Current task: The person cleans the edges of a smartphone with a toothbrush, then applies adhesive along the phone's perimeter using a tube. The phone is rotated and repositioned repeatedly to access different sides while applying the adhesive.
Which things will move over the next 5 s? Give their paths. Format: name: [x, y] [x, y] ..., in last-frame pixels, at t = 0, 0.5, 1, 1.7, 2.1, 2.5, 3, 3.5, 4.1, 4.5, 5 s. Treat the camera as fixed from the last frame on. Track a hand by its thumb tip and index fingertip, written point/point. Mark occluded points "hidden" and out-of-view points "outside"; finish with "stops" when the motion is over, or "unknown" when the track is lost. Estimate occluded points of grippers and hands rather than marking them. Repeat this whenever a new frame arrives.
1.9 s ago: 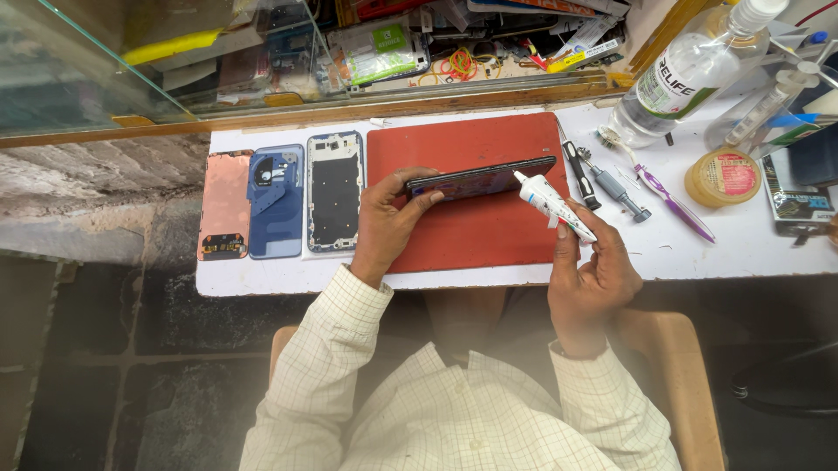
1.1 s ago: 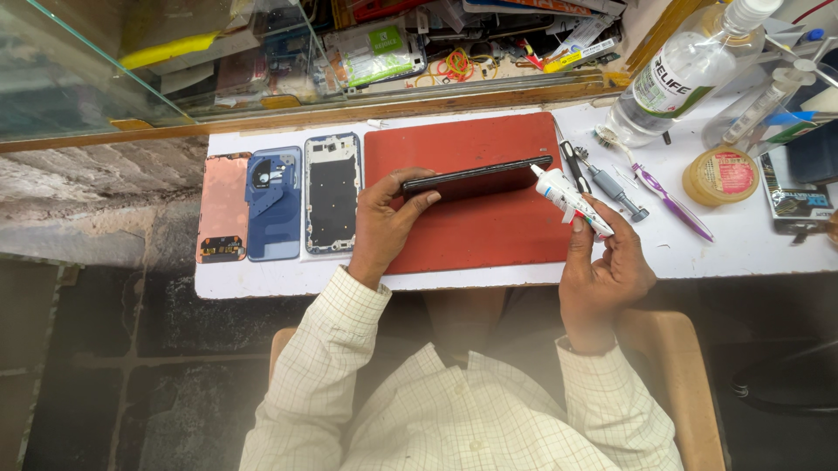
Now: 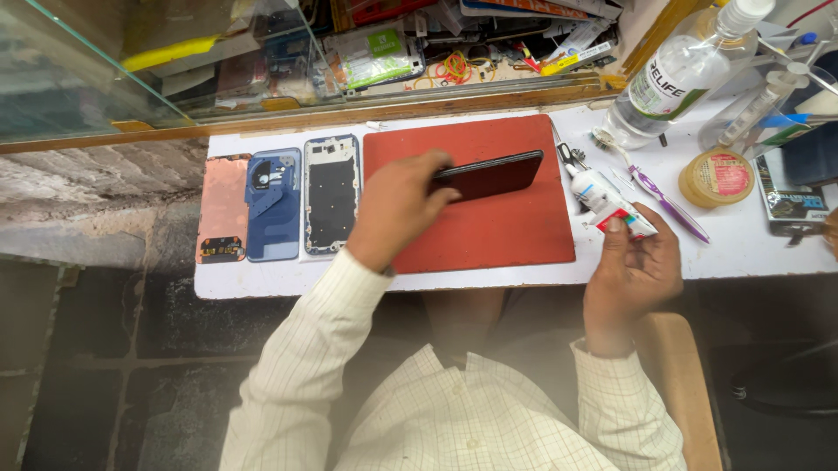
black smartphone: [482, 175] [501, 163] [494, 163] [497, 160] [497, 161] [492, 162] [491, 162] [489, 162] [487, 164] [485, 162] [462, 174]
white adhesive tube: [609, 203] [683, 230] [554, 212] [516, 192] [530, 190] [518, 190] [544, 184] [557, 178] [569, 178] [573, 174] [601, 193]
left hand: [455, 194]/[446, 165] [490, 172]/[481, 142] [490, 161]/[486, 143] [484, 160]/[488, 140] [489, 158]/[487, 140] [483, 160]/[483, 140] [487, 158]/[483, 142] [484, 157]/[481, 139] [482, 158]/[479, 140] [480, 157]/[477, 139] [446, 168]/[455, 130]
right hand: [613, 221]/[637, 207] [681, 252]/[714, 246] [568, 237]/[593, 218] [529, 217]/[551, 198] [542, 212]/[564, 192] [533, 212]/[554, 194] [556, 204]/[576, 187] [567, 202]/[589, 182] [578, 200]/[602, 181] [582, 197]/[605, 178] [610, 215]/[635, 198]

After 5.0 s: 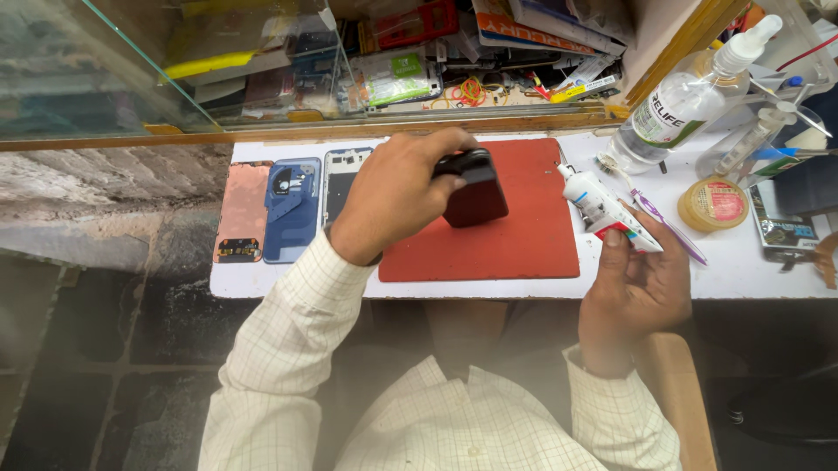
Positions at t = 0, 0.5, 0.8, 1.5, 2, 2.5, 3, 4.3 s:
black smartphone: [473, 187] [504, 182] [511, 183] [512, 183] [510, 182] [508, 182] [505, 183] [501, 184]
white adhesive tube: [608, 211] [513, 222] [495, 215] [499, 210] [494, 209] [505, 210] [513, 207] [538, 203]
left hand: [457, 181]/[467, 145] [465, 200]/[457, 177] [466, 200]/[458, 178] [469, 200]/[460, 178] [467, 201]/[459, 178] [465, 202]/[456, 179] [463, 202]/[455, 179] [459, 204]/[450, 182]
right hand: [616, 232]/[640, 216] [528, 245]/[545, 224] [507, 235]/[521, 214] [510, 228]/[523, 208] [507, 227]/[520, 208] [516, 228]/[528, 208] [526, 226]/[537, 208] [549, 223]/[562, 204]

